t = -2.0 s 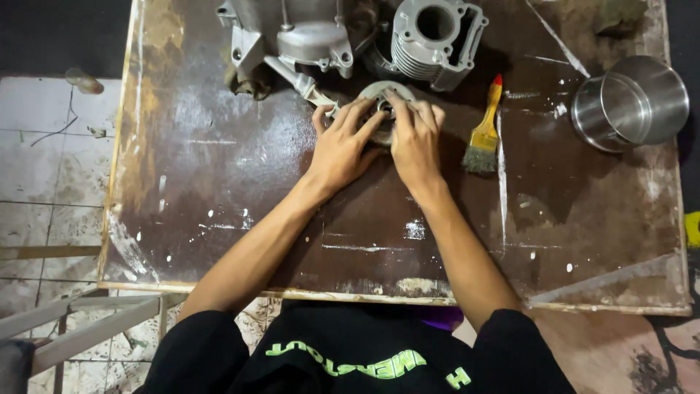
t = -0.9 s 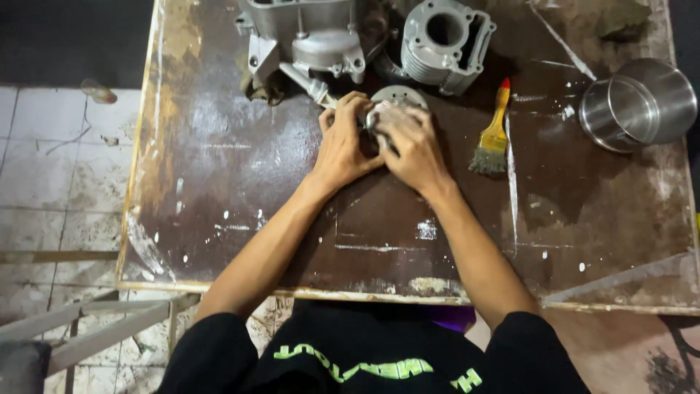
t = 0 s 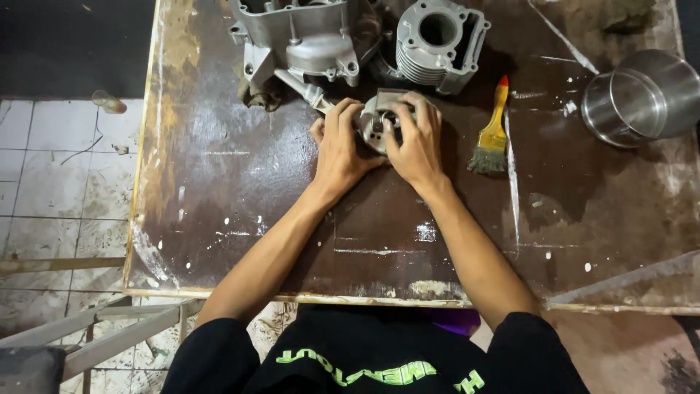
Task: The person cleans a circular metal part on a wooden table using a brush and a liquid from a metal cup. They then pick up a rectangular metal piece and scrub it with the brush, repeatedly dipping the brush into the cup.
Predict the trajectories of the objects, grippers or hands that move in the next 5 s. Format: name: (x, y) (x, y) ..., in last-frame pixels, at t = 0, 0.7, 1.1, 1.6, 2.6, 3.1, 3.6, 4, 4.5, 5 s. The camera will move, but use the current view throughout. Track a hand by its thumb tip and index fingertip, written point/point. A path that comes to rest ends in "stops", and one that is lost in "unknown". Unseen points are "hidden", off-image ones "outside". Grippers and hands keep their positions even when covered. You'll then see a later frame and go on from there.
folded piece of sandpaper: (392, 102) (381, 112) (376, 129) (385, 111) (370, 134) (385, 113) (396, 108) (373, 145) (388, 150) hidden
left hand: (383, 159)/(359, 102) (378, 160)/(347, 98) (365, 157)/(347, 95) (376, 160)/(347, 95) (368, 154)/(345, 96) (380, 162)/(347, 97) (378, 162)/(347, 101) (374, 162)/(347, 101) (377, 163)/(350, 105) (393, 168)/(368, 116)
right hand: (386, 124)/(391, 106) (374, 133)/(378, 116) (365, 154)/(367, 139) (373, 133)/(377, 113) (363, 151)/(367, 132) (375, 139)/(382, 117) (379, 139)/(388, 108) (377, 157)/(377, 147) (387, 157)/(393, 148) (448, 110)/(456, 109)

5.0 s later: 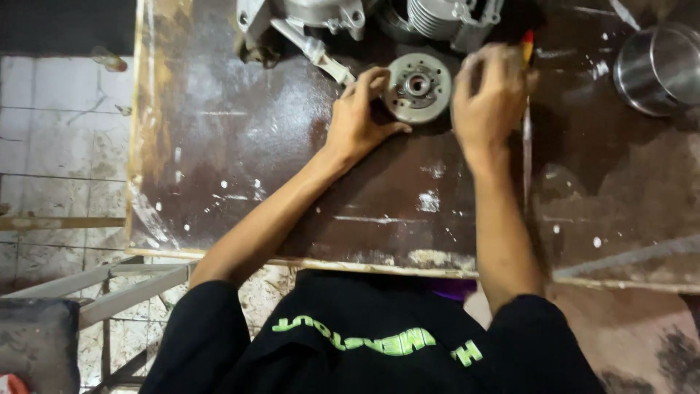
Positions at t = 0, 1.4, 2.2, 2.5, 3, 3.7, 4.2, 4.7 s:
round metal flywheel: (417, 88) (495, 123) stops
curved gray brake shoe: (394, 27) (409, 94) (373, 112) (380, 105) (398, 82) (400, 99) (390, 103) (400, 103)
folded piece of sandpaper: hidden hidden hidden hidden hidden (408, 93) (398, 116) (418, 80)
stainless steel cup: (661, 71) (640, 92) (650, 111) (640, 113) (617, 118) stops
left hand: (406, 129)/(381, 69) (413, 105)/(399, 97) (350, 98)/(362, 85) (365, 95)/(365, 70) (398, 77)/(408, 82) (385, 102)/(404, 83) (375, 95)/(399, 92) (379, 102)/(389, 103)
right hand: (471, 60)/(480, 59) (637, 88)/(650, 65) (642, 137)/(651, 128) unknown

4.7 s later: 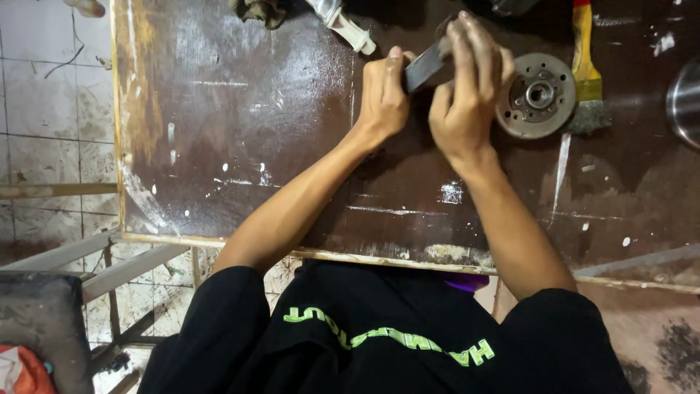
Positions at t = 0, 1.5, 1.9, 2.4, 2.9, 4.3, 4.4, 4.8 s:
curved gray brake shoe: (425, 67) (429, 84) (421, 68) (421, 83) (414, 81) (433, 93) (434, 91) (427, 93)
folded piece of sandpaper: (451, 39) (449, 48) (430, 86) (441, 51) (414, 90) (458, 59) (459, 57) (444, 55)
left hand: (399, 63)/(410, 63) (404, 75)/(416, 86) (408, 63)/(421, 71) (413, 62)/(435, 60) (398, 66)/(420, 65) (423, 75)/(414, 112) (423, 77)/(412, 112) (421, 75)/(411, 107)
right hand: (449, 84)/(448, 35) (449, 63)/(448, 51) (427, 91)/(436, 96) (441, 77)/(427, 47) (415, 108)/(406, 85) (452, 93)/(452, 70) (468, 73)/(466, 58) (457, 92)/(454, 75)

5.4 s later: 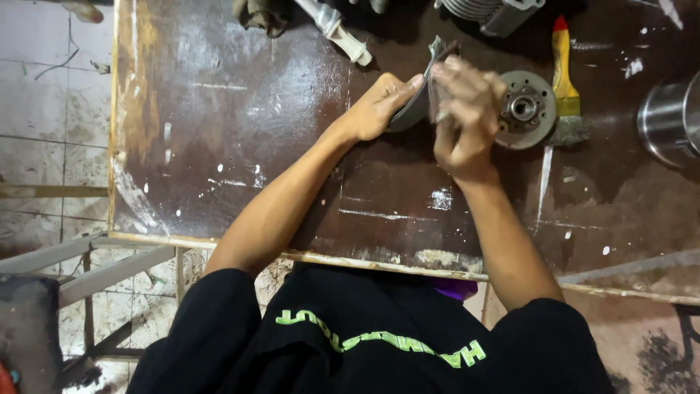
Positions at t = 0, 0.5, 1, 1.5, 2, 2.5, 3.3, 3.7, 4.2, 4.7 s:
curved gray brake shoe: (420, 96) (417, 108) (417, 93) (412, 79) (412, 90) (402, 82) (407, 98) (404, 95) (411, 95) (407, 102)
folded piece of sandpaper: (441, 83) (438, 85) (444, 66) (398, 99) (434, 61) (396, 85) (417, 79) (418, 74) (425, 68) (416, 106)
left hand: (419, 80)/(404, 117) (424, 97)/(393, 117) (409, 94)/(415, 79) (394, 66)/(408, 79) (410, 78)/(424, 100) (402, 74)/(408, 87) (404, 67)/(419, 80) (405, 68)/(419, 83) (407, 68)/(416, 89) (410, 91)/(412, 115)
right hand: (442, 109)/(445, 95) (447, 103)/(452, 84) (426, 102)/(426, 90) (419, 110)/(414, 95) (418, 97)/(420, 74) (409, 116)/(412, 109) (403, 118)/(396, 98) (415, 109)/(414, 80) (416, 113)/(414, 80) (423, 128)/(417, 97)

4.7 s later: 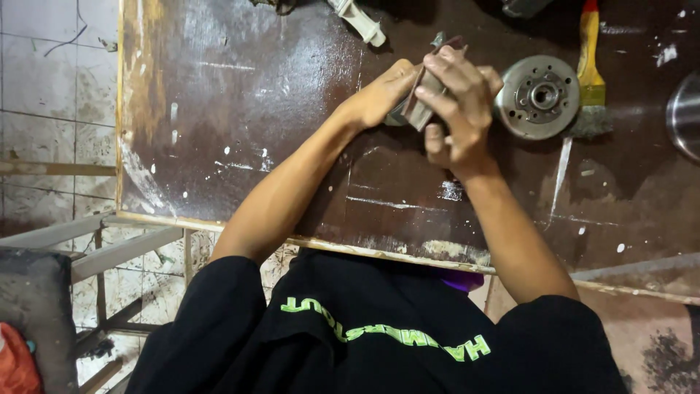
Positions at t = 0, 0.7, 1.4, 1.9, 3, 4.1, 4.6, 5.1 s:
curved gray brake shoe: (419, 83) (435, 82) (430, 71) (430, 95) (417, 65) (426, 61) stops
folded piece of sandpaper: (429, 88) (452, 69) (422, 83) (449, 60) (401, 100) hidden hidden hidden
left hand: (423, 71)/(424, 98) (441, 71)/(453, 76) (415, 65)/(428, 69) (431, 74)/(430, 91) (409, 56)/(426, 62) (428, 33)/(427, 77) (431, 33)/(428, 79) (423, 35)/(435, 64)
right hand: (436, 112)/(430, 77) (444, 91)/(454, 50) (415, 113)/(413, 91) (441, 85)/(435, 58) (421, 104)/(405, 93) unknown

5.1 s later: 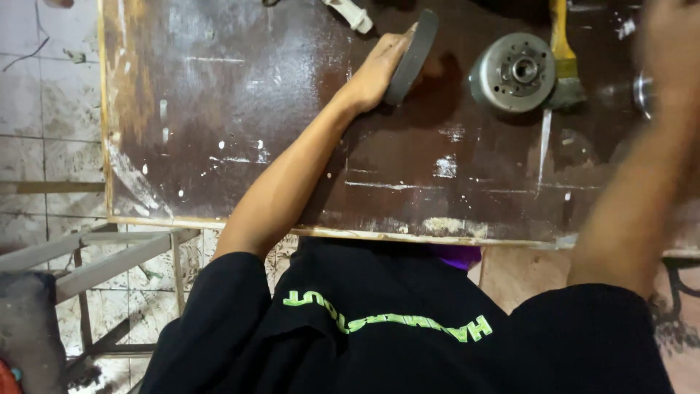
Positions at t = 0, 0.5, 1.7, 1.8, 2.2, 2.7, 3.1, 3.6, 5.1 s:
curved gray brake shoe: (412, 58) (410, 83) (414, 93) (420, 87) (412, 70) (417, 95) (395, 98) (398, 72) (397, 86)
folded piece of sandpaper: hidden (428, 67) (437, 48) (440, 44) (398, 75) (435, 47) (415, 68) (434, 32) (415, 58)
left hand: (408, 37)/(420, 64) (409, 49)/(423, 60) (411, 72)/(413, 94) (411, 70)/(422, 83) (403, 78)/(414, 70) (407, 76)/(417, 79) (397, 68)/(410, 69) (381, 66)/(406, 50) (404, 63)/(410, 55)

